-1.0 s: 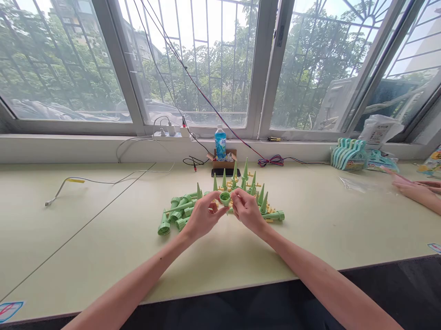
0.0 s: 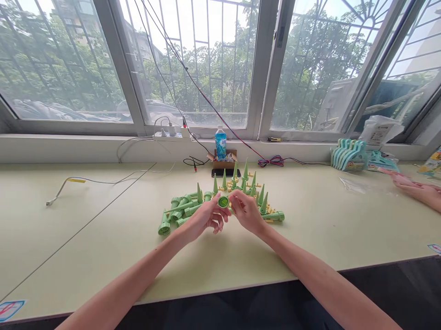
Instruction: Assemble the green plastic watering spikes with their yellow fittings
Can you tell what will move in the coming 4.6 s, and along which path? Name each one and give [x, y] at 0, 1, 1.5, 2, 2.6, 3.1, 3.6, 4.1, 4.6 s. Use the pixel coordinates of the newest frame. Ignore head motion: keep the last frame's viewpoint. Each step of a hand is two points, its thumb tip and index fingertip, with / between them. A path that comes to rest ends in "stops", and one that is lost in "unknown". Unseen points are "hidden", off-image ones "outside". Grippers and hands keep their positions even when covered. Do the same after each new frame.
left hand: [221, 193]/[230, 216] [230, 207]/[226, 206] [227, 205]/[231, 202] [228, 202]/[224, 197] [226, 196]/[226, 214] [227, 198]/[225, 212] [228, 202]/[226, 210] [230, 204]/[223, 212] [231, 206]/[222, 211]

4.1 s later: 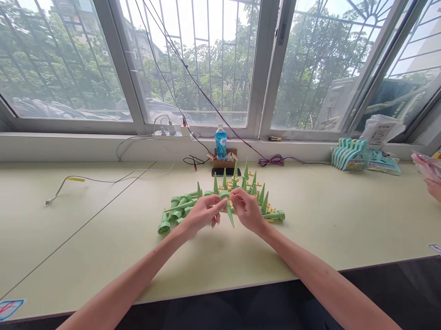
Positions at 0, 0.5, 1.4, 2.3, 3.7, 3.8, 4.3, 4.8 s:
green plastic watering spike: [227, 205] [227, 205] [227, 205] [225, 201] [227, 205] [227, 205] [223, 196] [223, 197]

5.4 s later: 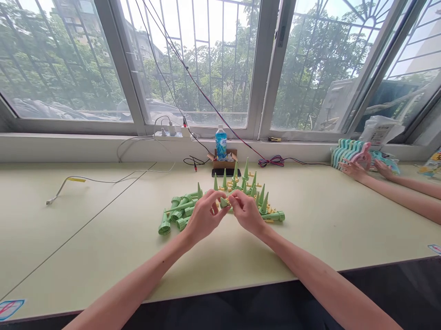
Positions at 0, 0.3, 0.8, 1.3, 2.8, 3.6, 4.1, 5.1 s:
left hand: [228, 207]/[227, 202] [231, 207]/[226, 201] [227, 202]/[228, 207] [225, 197]/[229, 216] [230, 207]/[225, 204] [229, 204]/[224, 199] [227, 206]/[226, 201] [225, 195]/[230, 214]

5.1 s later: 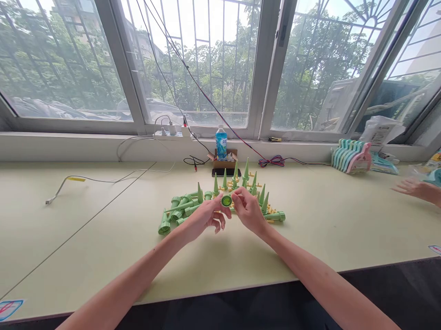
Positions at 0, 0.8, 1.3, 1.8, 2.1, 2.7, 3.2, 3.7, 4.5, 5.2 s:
left hand: [225, 195]/[231, 214] [229, 199]/[228, 212] [232, 209]/[227, 210] [230, 208]/[231, 206] [230, 207]/[230, 206] [225, 196]/[223, 208] [220, 190]/[224, 210] [225, 196]/[226, 224] [225, 198]/[227, 217] [230, 204]/[223, 214]

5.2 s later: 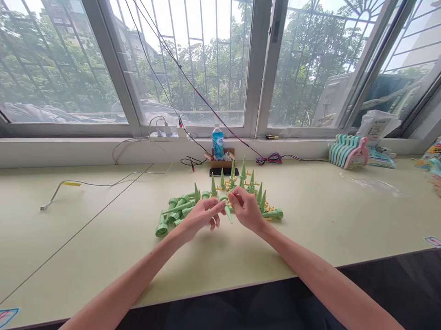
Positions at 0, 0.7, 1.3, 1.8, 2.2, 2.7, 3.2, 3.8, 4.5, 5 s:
green plastic watering spike: [226, 206] [227, 207] [227, 208] [227, 207] [225, 205] [224, 201] [226, 195] [223, 202] [223, 196] [224, 200]
left hand: [228, 203]/[222, 214] [228, 203]/[224, 214] [230, 207]/[224, 213] [229, 208]/[221, 209] [227, 209]/[221, 203] [227, 208]/[222, 202] [227, 202]/[222, 200] [223, 195]/[229, 215] [229, 209]/[224, 211] [225, 204]/[230, 199]

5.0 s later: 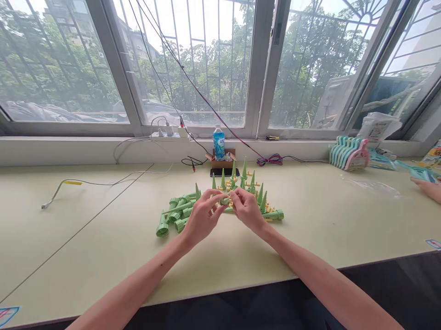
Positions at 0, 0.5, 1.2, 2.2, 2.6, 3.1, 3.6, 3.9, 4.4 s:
left hand: [226, 204]/[230, 200] [225, 196]/[224, 211] [229, 208]/[220, 211] [230, 209]/[221, 205] [230, 210]/[223, 205] [230, 211]/[226, 208] [232, 207]/[228, 214] [231, 207]/[229, 213] [220, 192]/[229, 208]

